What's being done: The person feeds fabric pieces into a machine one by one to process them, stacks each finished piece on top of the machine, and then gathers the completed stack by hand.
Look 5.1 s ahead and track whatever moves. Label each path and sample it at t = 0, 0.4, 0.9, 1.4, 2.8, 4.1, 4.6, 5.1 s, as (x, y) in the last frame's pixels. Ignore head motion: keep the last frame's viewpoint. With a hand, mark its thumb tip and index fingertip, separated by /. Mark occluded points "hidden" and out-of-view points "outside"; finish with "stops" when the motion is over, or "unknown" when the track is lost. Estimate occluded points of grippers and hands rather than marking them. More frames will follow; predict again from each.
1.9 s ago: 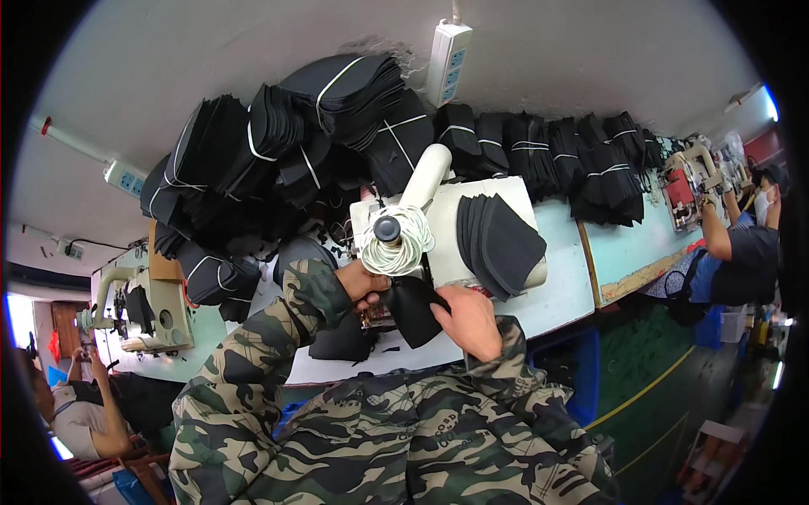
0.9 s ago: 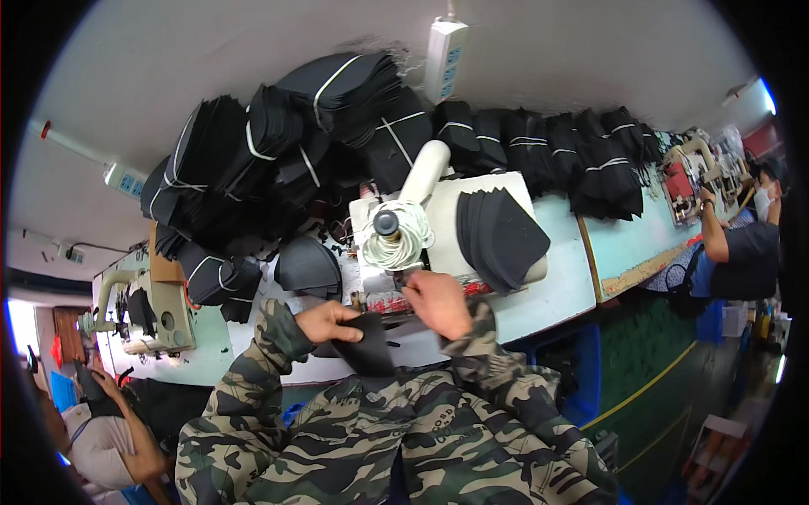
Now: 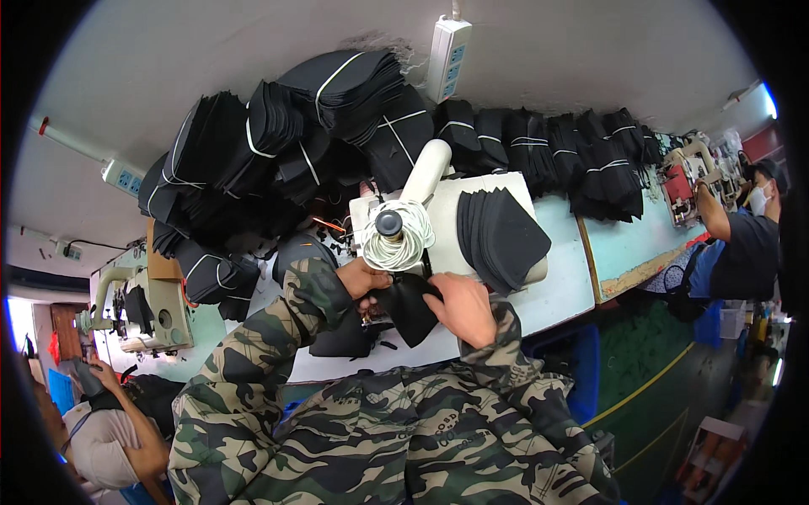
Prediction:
black fabric piece: (410, 308) (515, 233) (516, 235) (516, 235) hidden hidden hidden hidden
black fabric piece: (339, 338) (342, 337) (362, 358) (371, 324) (519, 239) stops
black fabric piece: hidden hidden hidden (323, 344) (377, 347) (376, 336) (389, 317) (425, 307)
left hand: (389, 281)/(389, 287) (341, 306)/(333, 296) (358, 341)/(355, 341) (382, 290)/(383, 298) (374, 336)/(380, 330) (379, 305)/(378, 312) (393, 287)/(397, 292) (385, 277)/(389, 285)
right hand: (428, 299)/(436, 284) (518, 269)/(523, 257) (406, 341)/(411, 328) (422, 293)/(428, 284) (403, 306)/(416, 283) (415, 294)/(425, 284) (422, 286)/(432, 272) (447, 312)/(453, 304)

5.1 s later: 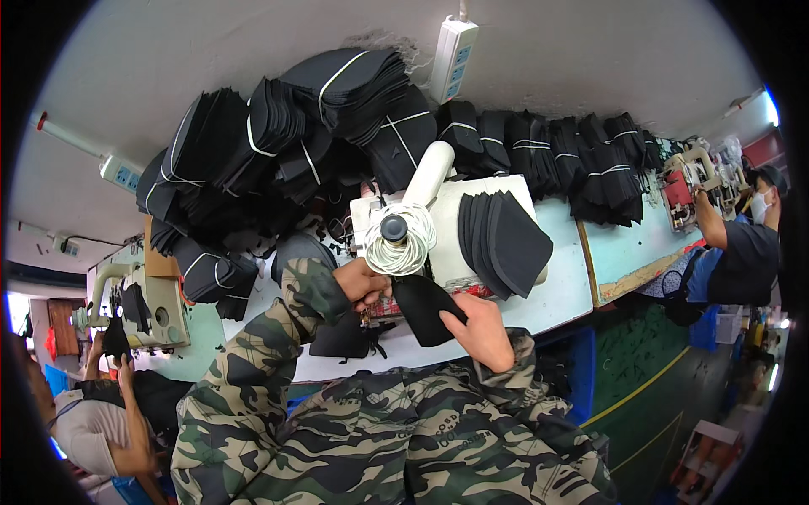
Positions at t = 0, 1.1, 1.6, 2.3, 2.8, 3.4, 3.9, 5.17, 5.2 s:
black fabric piece: (425, 308) (524, 239) (524, 239) hidden hidden hidden hidden hidden hidden
black fabric piece: (340, 337) (372, 330) (401, 308) (526, 236) (519, 247) (519, 247) (519, 247) hidden hidden
black fabric piece: hidden (332, 345) (332, 345) (357, 337) (366, 355) (376, 325) (415, 310) (522, 242) (522, 242)
black fabric piece: hidden hidden hidden hidden hidden (332, 342) (332, 342) (376, 326) (376, 326)
left hand: (385, 278)/(388, 285) (377, 297)/(372, 309) (393, 281)/(397, 282) (346, 328)/(337, 310) (362, 342)/(359, 345) (388, 288)/(388, 294) (391, 282)/(394, 286) (382, 294)/(378, 303) (383, 295)/(378, 303)
right hand: (447, 314)/(453, 306) (411, 306)/(414, 304) (422, 290)/(431, 274) (515, 274)/(520, 259) (417, 331)/(422, 315) (426, 294)/(431, 282) (441, 311)/(444, 299) (418, 302)/(420, 299) (422, 300)/(424, 297)

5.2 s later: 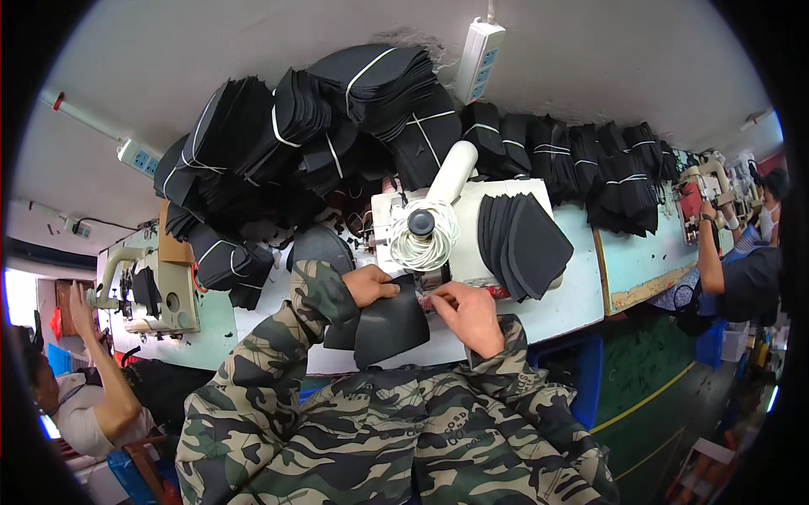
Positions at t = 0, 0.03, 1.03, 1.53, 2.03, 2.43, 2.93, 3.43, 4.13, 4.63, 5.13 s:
black fabric piece: (391, 322) (391, 321) (552, 234) (541, 242) (541, 242) (541, 242) (541, 242) hidden hidden hidden hidden
black fabric piece: (339, 335) (339, 335) (363, 333) (364, 345) (383, 319) (408, 310) (447, 306) (543, 244) stops
black fabric piece: hidden hidden hidden hidden (350, 346) (350, 346) (350, 346) (382, 344) (389, 328) (383, 314) (398, 312)
left hand: (398, 290)/(393, 300) (399, 291)/(394, 299) (361, 302)/(353, 295) (361, 337)/(362, 327) (390, 290)/(383, 300) (409, 279)/(412, 283) (395, 262)/(399, 272) (371, 339)/(362, 325) (390, 302)/(391, 307) (383, 289)/(378, 301) (399, 287)/(400, 293)
right hand: (434, 300)/(436, 297) (438, 298)/(440, 295) (546, 279)/(552, 261) (421, 343)/(423, 327) (432, 300)/(437, 298) (440, 289)/(449, 273) (474, 316)/(478, 306) (481, 305)/(488, 293) (419, 311)/(423, 310) (442, 291)/(444, 287) (443, 288)/(449, 277)

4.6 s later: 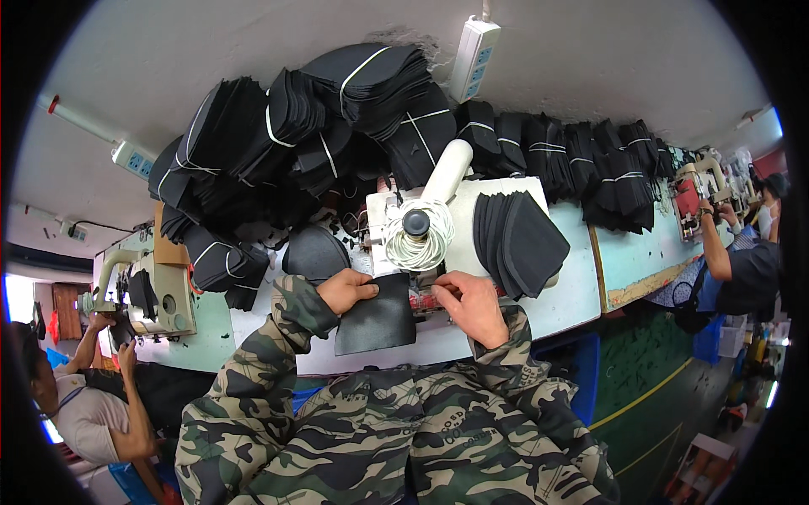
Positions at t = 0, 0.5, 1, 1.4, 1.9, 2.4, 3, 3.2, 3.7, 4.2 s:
black fabric piece: (377, 314) (392, 312) (440, 307) (567, 249) hidden hidden hidden hidden hidden hidden
stack of black fabric pieces: (518, 244) (518, 244) (518, 244) (517, 240) (536, 237) (548, 229) (541, 246) (561, 263) (570, 280) (572, 290)
left hand: (377, 290)/(371, 302) (392, 287)/(394, 293) (398, 277)/(398, 285) (452, 325)/(453, 311) (530, 260)/(507, 216) (535, 226)/(524, 198) (535, 251)/(525, 228) (557, 257)/(547, 244) (346, 321)/(345, 323) (354, 309)/(359, 306)
right hand: (435, 291)/(438, 286) (436, 288)/(442, 277) (451, 312)/(455, 302) (527, 274)/(534, 252) (548, 236)/(544, 237) (568, 247)/(564, 225) (547, 266)/(551, 221) (573, 282)/(564, 250) (553, 310)/(566, 287) (425, 308)/(434, 306)

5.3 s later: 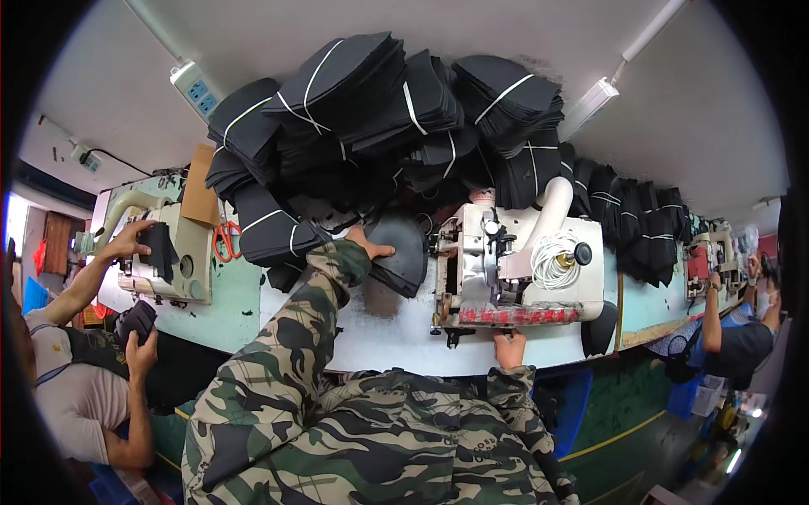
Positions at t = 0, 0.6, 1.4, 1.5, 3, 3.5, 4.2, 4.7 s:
stack of black fabric pieces: (397, 252) (399, 298) (382, 325) (387, 318) (411, 314) stops
left hand: (392, 250)/(362, 230) (390, 310)/(374, 293) (344, 339)/(322, 304) (351, 360)/(335, 322) (383, 273)/(374, 256) (423, 236)/(425, 248) (405, 255)/(401, 246) (418, 233)/(420, 247)
right hand: (496, 332)/(498, 329) (431, 357)/(439, 340) (393, 344)/(406, 316) (398, 339)/(409, 310) (492, 296)/(496, 294) (519, 354)/(522, 350) (470, 353)/(471, 349) (483, 331)/(488, 324)

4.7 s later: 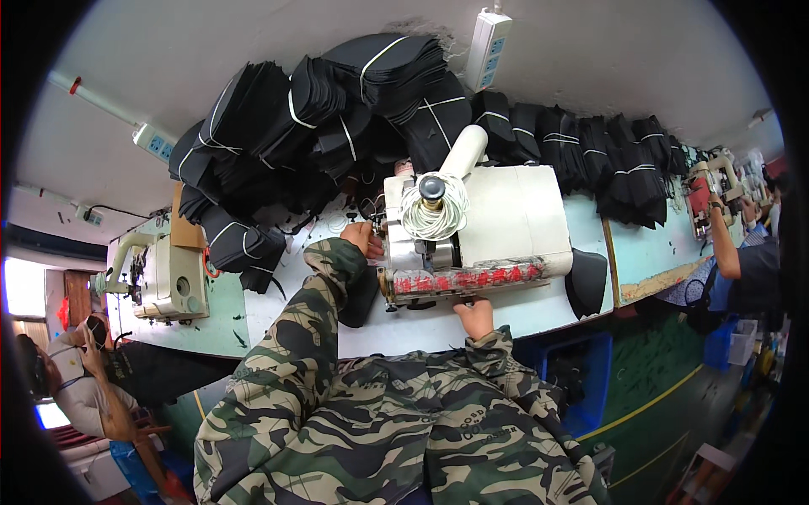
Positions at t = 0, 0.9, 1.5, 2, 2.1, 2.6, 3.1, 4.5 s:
left hand: (368, 220)/(375, 233) (368, 219)/(375, 233) (367, 219)/(375, 233) (368, 218)/(373, 235) (367, 219)/(372, 233) (368, 222)/(373, 231) (337, 253)/(335, 232) (395, 283)/(403, 289)
right hand: (456, 306)/(462, 298) (456, 307)/(462, 302) (456, 307)/(461, 301) (456, 306)/(461, 301) (456, 307)/(461, 301) (455, 306)/(460, 301) (434, 305)/(443, 303) (423, 288)/(424, 292)

